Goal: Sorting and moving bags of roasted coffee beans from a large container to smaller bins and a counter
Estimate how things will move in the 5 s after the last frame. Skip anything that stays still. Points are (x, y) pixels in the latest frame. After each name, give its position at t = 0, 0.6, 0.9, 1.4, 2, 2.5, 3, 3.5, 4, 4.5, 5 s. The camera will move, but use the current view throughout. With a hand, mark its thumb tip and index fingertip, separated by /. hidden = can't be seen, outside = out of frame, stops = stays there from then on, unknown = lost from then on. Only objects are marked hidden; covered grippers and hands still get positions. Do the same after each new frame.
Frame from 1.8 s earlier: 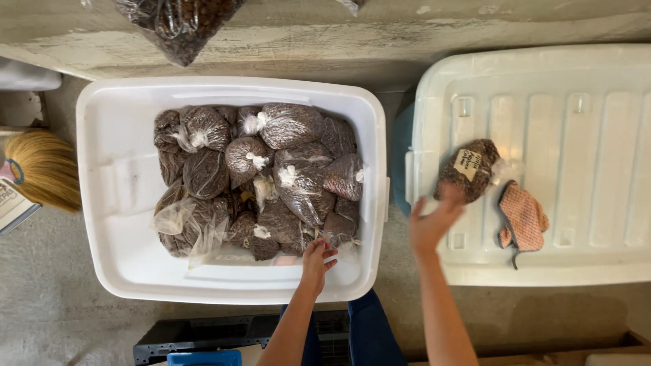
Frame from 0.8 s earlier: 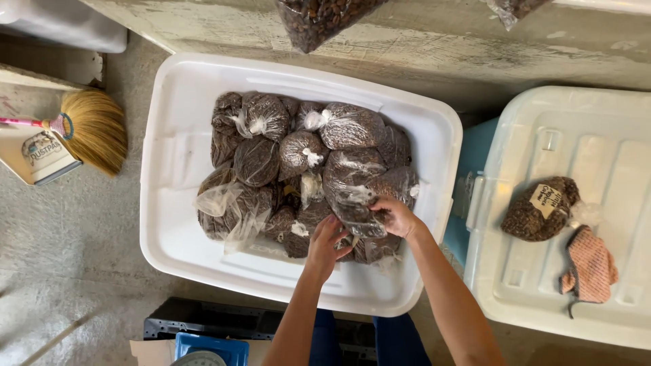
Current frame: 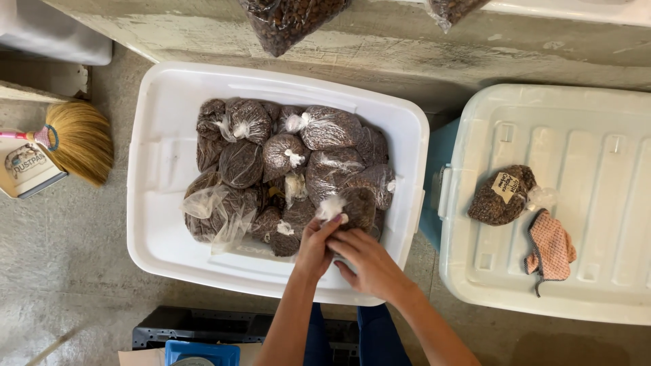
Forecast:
small knotted coffee bean bag: (350, 207) (357, 226) (365, 221) (407, 164) outside hidden hidden hidden hidden hidden hidden
medium bag of reddish-brown coffee beans: (376, 184) (376, 184) (376, 184) (376, 184) (376, 184) (376, 184) (371, 183) (365, 191) (356, 231) (347, 213) (335, 208)
left hand: (337, 217)/(341, 207) (327, 200)/(340, 214) (330, 193)/(350, 201) (351, 189)/(363, 186) (366, 210)/(370, 202) (335, 223)/(339, 224) (327, 244)/(326, 246) (335, 221)/(317, 205) (335, 222)/(336, 215) (325, 232)/(329, 234) (334, 238)/(328, 228)
right hand: (337, 263)/(325, 244) (374, 220)/(377, 199) (382, 206)/(386, 194) (410, 170)/(432, 143) outside (403, 155)/(406, 149) (370, 195)/(377, 189) (382, 201)/(378, 199) (344, 197)/(345, 182) (372, 200)/(376, 197) (354, 208)/(348, 201)

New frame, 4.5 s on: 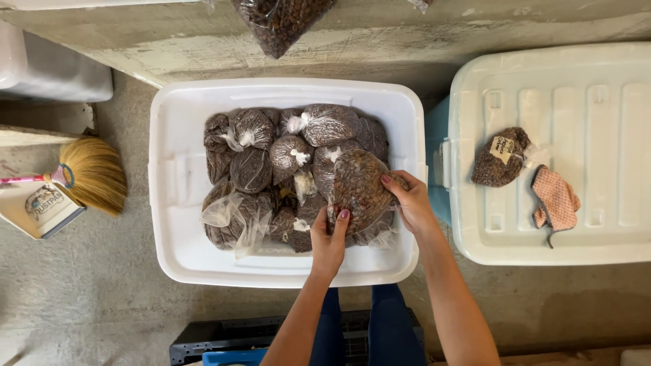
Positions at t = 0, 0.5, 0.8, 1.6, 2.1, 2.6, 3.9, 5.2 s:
medium bag of reddish-brown coffee beans: (361, 189) (351, 185) (357, 190) (347, 180) (449, 212) hidden outside outside
left hand: (344, 210)/(347, 212) (354, 211)/(347, 203) (327, 201)/(334, 206) (345, 171)/(293, 170) (410, 178)/(317, 161) (467, 197)/(414, 114) (336, 235)/(324, 199) (332, 250)/(326, 211)
right hand: (382, 176)/(384, 173) (367, 184)/(359, 180) (372, 182)/(369, 180) (356, 224)/(367, 183) (420, 263)/(461, 166) (558, 292)/outside (487, 339)/(530, 187) (518, 292)/(538, 210)

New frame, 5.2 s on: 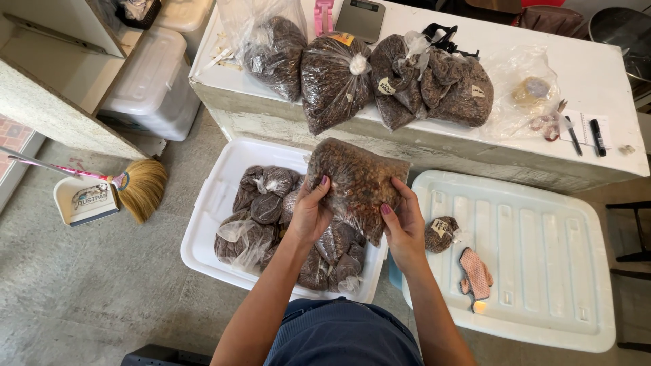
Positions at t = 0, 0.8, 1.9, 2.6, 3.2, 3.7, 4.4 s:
medium bag of reddish-brown coffee beans: (356, 186) (306, 237) (104, 305) (14, 225) (14, 171) outside outside
left hand: (324, 178)/(325, 166) (273, 235)/(274, 231) (54, 311)/(78, 316) outside outside/(4, 164) outside/(1, 148) outside
right hand: (385, 208)/(395, 182) (321, 212)/(315, 223) (118, 269)/(130, 284) (51, 245)/(52, 204) (12, 204)/(34, 154) outside/(21, 147) (20, 205)/(48, 161)

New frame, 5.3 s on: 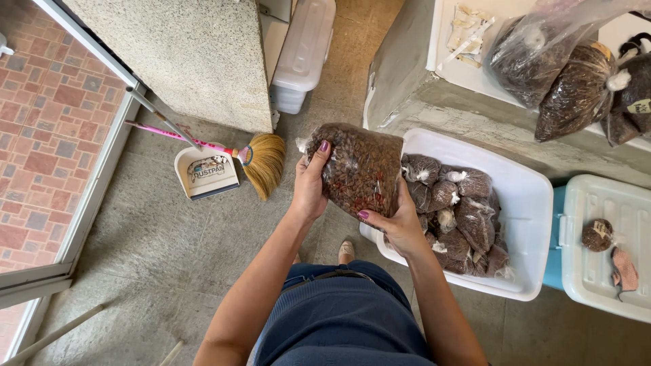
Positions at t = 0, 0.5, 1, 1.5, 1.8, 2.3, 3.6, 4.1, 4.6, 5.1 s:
medium bag of reddish-brown coffee beans: (356, 169) (353, 172) (353, 173) (348, 184) (346, 188) stops
left hand: (328, 133)/(332, 148) (321, 138)/(329, 147) (317, 145)/(328, 150) (319, 154)/(332, 162) (316, 160)/(334, 167) (314, 164)/(332, 171) (311, 163)/(331, 169) (310, 163)/(331, 169) (310, 158)/(329, 162) (300, 160)/(324, 161)
right hand: (361, 215)/(383, 169) (355, 217)/(381, 172) (352, 221)/(380, 171) (355, 226)/(373, 185) (353, 225)/(371, 188) (350, 222)/(366, 193) (359, 209)/(370, 187) (357, 214)/(371, 187) (361, 220)/(372, 188) (358, 228)/(371, 184)

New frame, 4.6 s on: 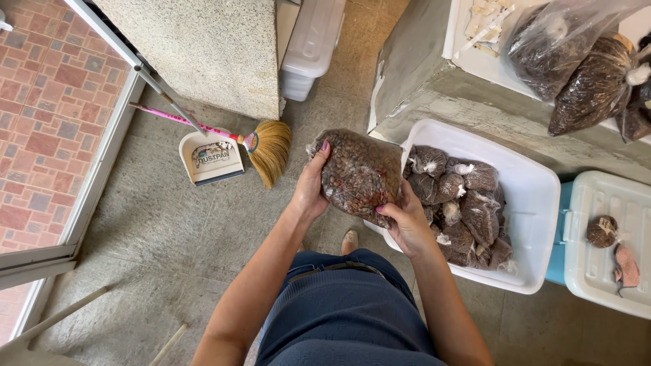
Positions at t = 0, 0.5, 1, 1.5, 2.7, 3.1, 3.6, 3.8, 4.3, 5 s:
medium bag of reddish-brown coffee beans: (359, 174) (358, 174) (350, 172) (347, 174) (473, 282) (517, 284) (600, 278) (614, 268) (606, 261) (606, 261)
left hand: (328, 142)/(346, 147) (317, 144)/(340, 147) (298, 148)/(331, 145) (289, 152)/(326, 149) (470, 246)/(452, 247) (476, 253)/(475, 251) (521, 244)/(518, 241) (524, 251)/(523, 248) (524, 249)/(526, 252) (468, 259)/(468, 259)
right hand: (376, 208)/(388, 176) (374, 215)/(388, 171) (367, 219)/(385, 168) (359, 224)/(383, 175) (499, 286)/(484, 285) (532, 291)/(519, 287) (609, 283)/(599, 279) (621, 272)/(616, 271) (587, 279)/(579, 280) (469, 227)/(488, 215)

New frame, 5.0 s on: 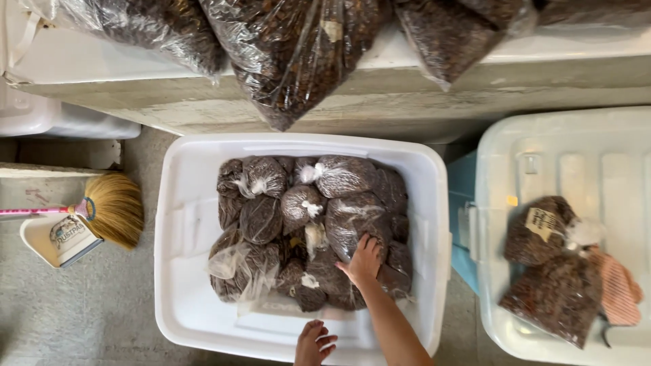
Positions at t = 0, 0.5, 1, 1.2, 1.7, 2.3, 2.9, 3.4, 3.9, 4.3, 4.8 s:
large knotted coffee bean bag: (357, 225) (355, 220) (333, 312) (333, 328) (317, 289) (290, 281) (297, 294) (313, 275) (324, 294) (314, 298) (342, 304)
left hand: (320, 323)/(321, 324) (311, 322)/(315, 324) (270, 294)/(310, 293) (278, 299)/(300, 284) (302, 292)/(289, 277) (282, 277)/(277, 268) (289, 290)/(292, 262) (257, 263)/(281, 256) (258, 277)/(288, 284) (268, 293)/(287, 289) outside
right hand: (336, 263)/(368, 234) (353, 254)/(354, 239) (342, 330)/(344, 294) (355, 355)/(354, 313) (355, 304)/(359, 286) (308, 293)/(314, 290) (351, 294)/(346, 304) (372, 229)/(362, 235) (362, 235)/(358, 243) (347, 275)/(358, 255) (357, 279)/(371, 251)

